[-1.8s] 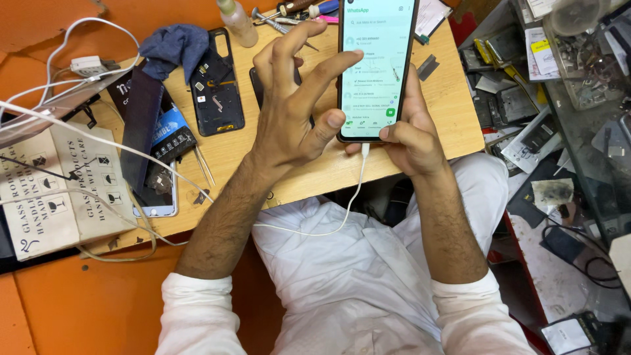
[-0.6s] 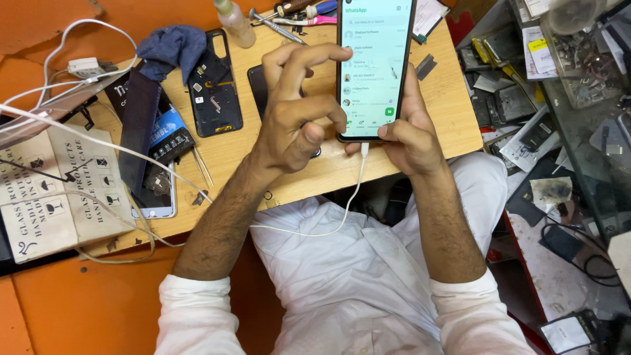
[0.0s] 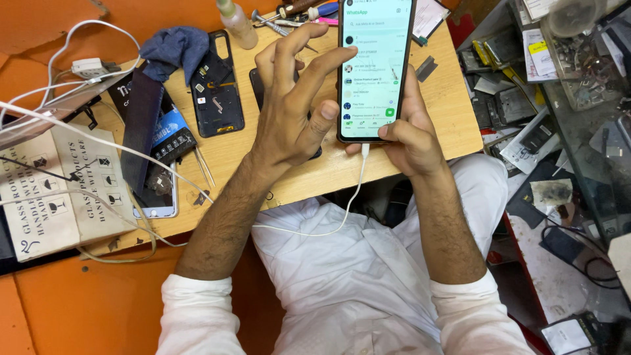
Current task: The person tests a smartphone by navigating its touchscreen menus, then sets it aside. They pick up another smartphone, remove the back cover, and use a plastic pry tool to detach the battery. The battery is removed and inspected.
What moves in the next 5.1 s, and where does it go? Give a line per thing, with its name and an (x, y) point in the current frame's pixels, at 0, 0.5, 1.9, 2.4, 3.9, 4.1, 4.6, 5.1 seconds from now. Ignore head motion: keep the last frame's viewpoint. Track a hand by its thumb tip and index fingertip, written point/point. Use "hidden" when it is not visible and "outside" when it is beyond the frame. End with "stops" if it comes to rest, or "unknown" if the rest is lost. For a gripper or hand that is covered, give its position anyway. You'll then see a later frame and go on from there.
smartphone with lit screen and brown case: (375, 67) (376, 67) (458, 79) (575, 152) hidden hidden hidden hidden
black smartphone with exposed back: (259, 89) (259, 89) (259, 89) (259, 89) (291, 109) (291, 111) (271, 128) (276, 159)
white charging cable: (246, 223) (246, 223) (253, 263) (310, 235) (350, 146) stops
left hand: (336, 108)/(346, 54) (329, 118)/(341, 103) (360, 168)/(361, 141) (377, 245)/(382, 244) (303, 102)/(253, 82) (302, 96)/(273, 71) (251, 126)/(263, 107) (236, 154)/(253, 137)
right hand: (385, 131)/(389, 52) (386, 131)/(389, 51) (446, 142)/(458, 71) (522, 218)/(567, 145) (603, 167)/(574, 173) (599, 175)/(576, 173) (408, 223)/(407, 218) (281, 173)/(277, 166)

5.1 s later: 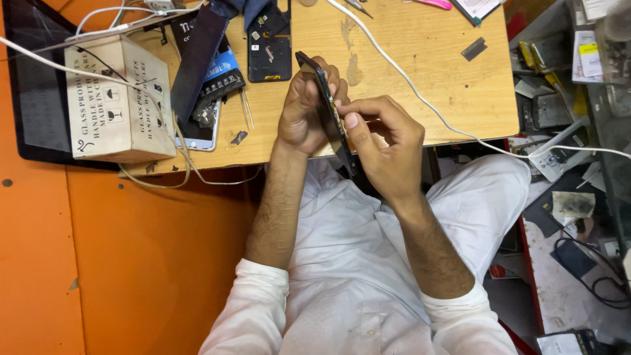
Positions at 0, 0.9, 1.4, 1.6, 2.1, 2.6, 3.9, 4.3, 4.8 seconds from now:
black smartphone with exposed back: (329, 116) (331, 106) (330, 104) (330, 103) (331, 104) (331, 102) (330, 103) (332, 102) (335, 100)
left hand: (309, 90)/(324, 79) (318, 87)/(330, 74) (320, 87)/(332, 81) (320, 87)/(334, 78) (321, 86)/(333, 72) (320, 84)/(333, 70) (321, 81)/(330, 67) (327, 71)/(335, 63) (339, 58)/(344, 59)
right hand: (349, 115)/(346, 108) (355, 116)/(355, 110) (355, 118)/(355, 111) (355, 117)/(354, 110) (358, 115)/(356, 107) (356, 115)/(356, 108) (356, 109)/(355, 105) (360, 100)/(358, 100) (368, 92)/(366, 97)

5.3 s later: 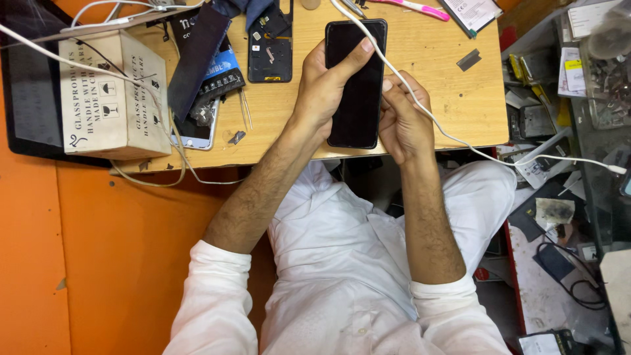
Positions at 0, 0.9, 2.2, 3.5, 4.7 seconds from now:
black smartphone with exposed back: (355, 85) (357, 83) (349, 78) (343, 128) (351, 129)
left hand: (368, 45)/(367, 49) (371, 45)/(367, 50) (361, 63)/(353, 38) (315, 133)/(314, 129) (328, 138)/(329, 131)
right hand: (384, 81)/(382, 84) (388, 80)/(384, 84) (360, 101)/(365, 86) (368, 128)/(366, 128) (370, 124)/(368, 129)

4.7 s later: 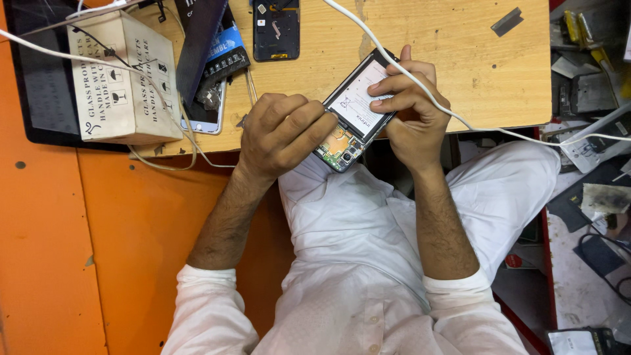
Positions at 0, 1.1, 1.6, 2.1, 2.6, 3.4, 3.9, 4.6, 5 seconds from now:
black smartphone with exposed back: (358, 110) (351, 91) (331, 65) (338, 83) (337, 86) (333, 76) (356, 58) (359, 56) (370, 62)
left hand: (332, 122)/(332, 114) (339, 125)/(316, 81) (332, 75)/(319, 46) (340, 82)/(332, 53) (334, 81)/(333, 54) (327, 70)/(324, 41) (364, 105)/(369, 79) (356, 91)/(358, 75) (357, 105)/(368, 82)
right hand: (381, 104)/(377, 111) (377, 95)/(377, 86) (354, 99)/(354, 74) (361, 60)/(362, 52) (361, 64)/(365, 55) (377, 58)/(336, 61) (392, 44)/(343, 43) (378, 57)/(371, 23) (392, 64)/(377, 41)

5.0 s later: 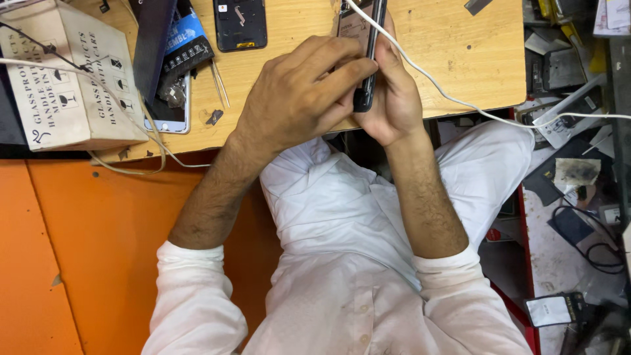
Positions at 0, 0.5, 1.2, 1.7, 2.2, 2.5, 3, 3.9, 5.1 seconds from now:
black smartphone with exposed back: (362, 41) (364, 43) (373, 47) (375, 47) (377, 47) (381, 43) (369, 59) (377, 58) (344, 63)
left hand: (349, 93)/(362, 66) (353, 97)/(362, 76) (352, 91)/(371, 68) (357, 80)/(372, 62) (360, 100)/(374, 65) (363, 79)/(377, 55) (331, 88)/(334, 70) (367, 127)/(381, 108) (291, 61)/(292, 35)
right hand: (385, 44)/(367, 16) (385, 50)/(378, 8) (381, 54)/(379, 9) (385, 51)/(375, 19) (384, 52)/(383, 13) (384, 54)/(385, 17) (401, 58)/(367, 34) (417, 51)/(360, 34) (389, 49)/(331, 53)

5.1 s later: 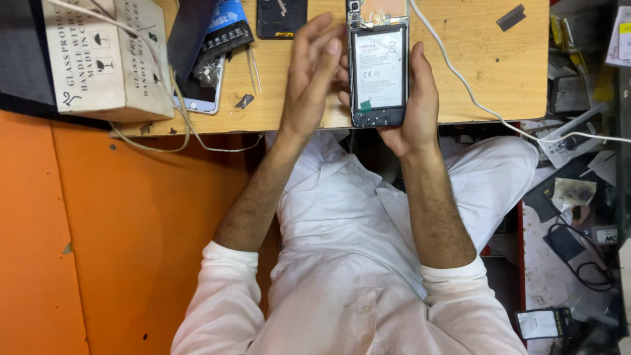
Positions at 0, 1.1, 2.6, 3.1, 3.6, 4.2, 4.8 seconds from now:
black smartphone with exposed back: (379, 59) (357, 81) (364, 73) (367, 77) (363, 75) (357, 73) (357, 70)
flat gray pry tool: hidden hidden hidden hidden hidden (428, 122) (414, 129)
left hand: (336, 47)/(336, 25) (358, 44)/(349, 27) (365, 34)/(357, 21) (367, 38)/(359, 24) (361, 37)/(351, 23) (353, 40)/(342, 26) (355, 43)/(340, 26)
right hand: (424, 51)/(368, 48) (497, 73)/(490, 70) unknown

